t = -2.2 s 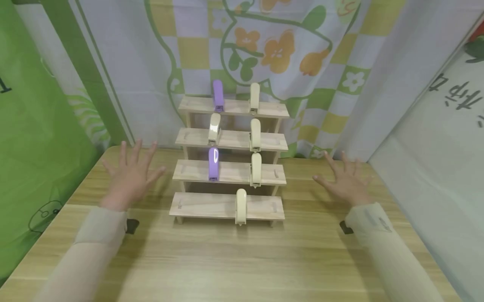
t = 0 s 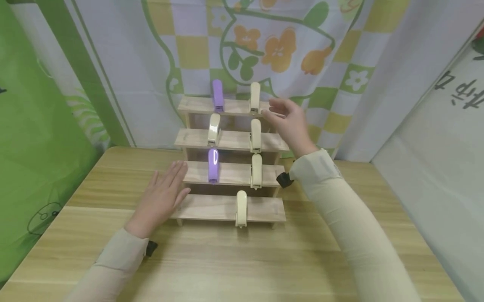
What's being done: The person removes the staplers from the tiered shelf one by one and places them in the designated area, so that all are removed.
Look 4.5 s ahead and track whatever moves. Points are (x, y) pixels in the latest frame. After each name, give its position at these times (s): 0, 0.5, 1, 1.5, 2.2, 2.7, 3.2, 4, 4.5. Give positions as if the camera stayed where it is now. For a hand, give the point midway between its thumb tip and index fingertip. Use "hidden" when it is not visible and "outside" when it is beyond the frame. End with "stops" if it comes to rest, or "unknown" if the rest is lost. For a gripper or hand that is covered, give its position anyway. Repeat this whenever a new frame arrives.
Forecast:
cream stapler: (255, 96) (255, 96) (255, 95) (255, 96) (265, 101) (282, 108) (310, 124) (332, 149) (339, 158)
right hand: (269, 107) (258, 102) (255, 101) (257, 102) (266, 106) (284, 115) (311, 130) (333, 153) (342, 161)

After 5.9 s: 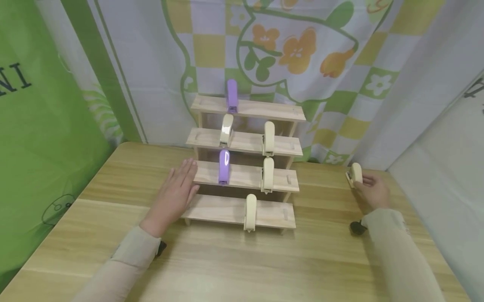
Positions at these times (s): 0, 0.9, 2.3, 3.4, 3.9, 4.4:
right hand: (358, 178) (365, 175) (314, 136) (263, 110) (244, 108) (237, 105)

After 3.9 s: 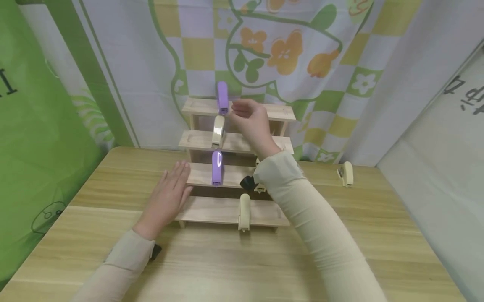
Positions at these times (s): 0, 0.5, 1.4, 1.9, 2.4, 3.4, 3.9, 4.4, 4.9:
purple stapler: (223, 96) (223, 96) (223, 96) (222, 96) (222, 98) (224, 104) (225, 103) (224, 104) (235, 103)
right hand: (235, 109) (228, 106) (226, 106) (226, 106) (226, 107) (226, 113) (227, 113) (226, 114) (237, 115)

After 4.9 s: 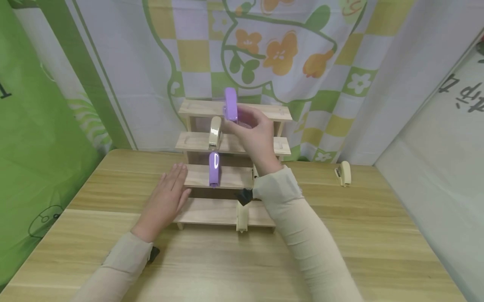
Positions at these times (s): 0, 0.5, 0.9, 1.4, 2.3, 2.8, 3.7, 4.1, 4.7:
purple stapler: (231, 104) (252, 116) (271, 125) (292, 135) (323, 151) (322, 159) (323, 169) (325, 170) (326, 172)
right hand: (232, 116) (255, 127) (274, 137) (294, 146) (323, 158) (325, 165) (326, 174) (327, 176) (330, 178)

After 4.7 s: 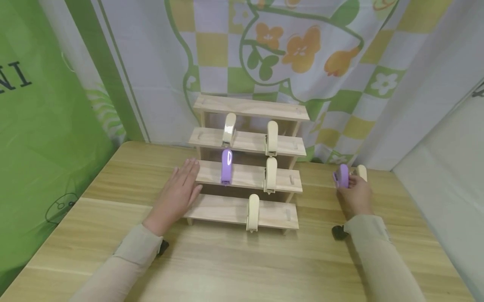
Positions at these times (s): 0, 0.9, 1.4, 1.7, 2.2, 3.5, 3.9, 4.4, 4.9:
cream stapler: (271, 138) (271, 138) (271, 138) (271, 138) (272, 137) (274, 137) (283, 140) (300, 148) (314, 151)
right hand: (345, 182) (338, 160) (296, 145) (281, 140) (275, 140) (279, 140) (287, 144) (304, 152) (317, 154)

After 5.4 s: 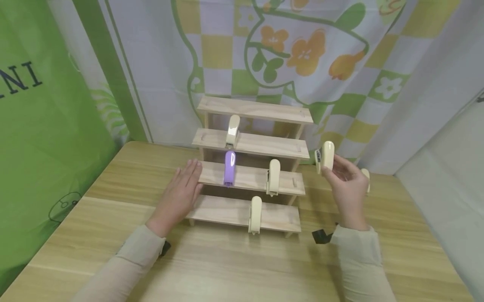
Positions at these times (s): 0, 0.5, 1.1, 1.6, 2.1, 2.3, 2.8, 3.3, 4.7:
cream stapler: (327, 158) (328, 165) (326, 172) (324, 176) stops
right hand: (329, 161) (332, 167) (331, 176) (327, 179) (326, 181) (326, 181) (329, 182) (334, 171) (260, 137)

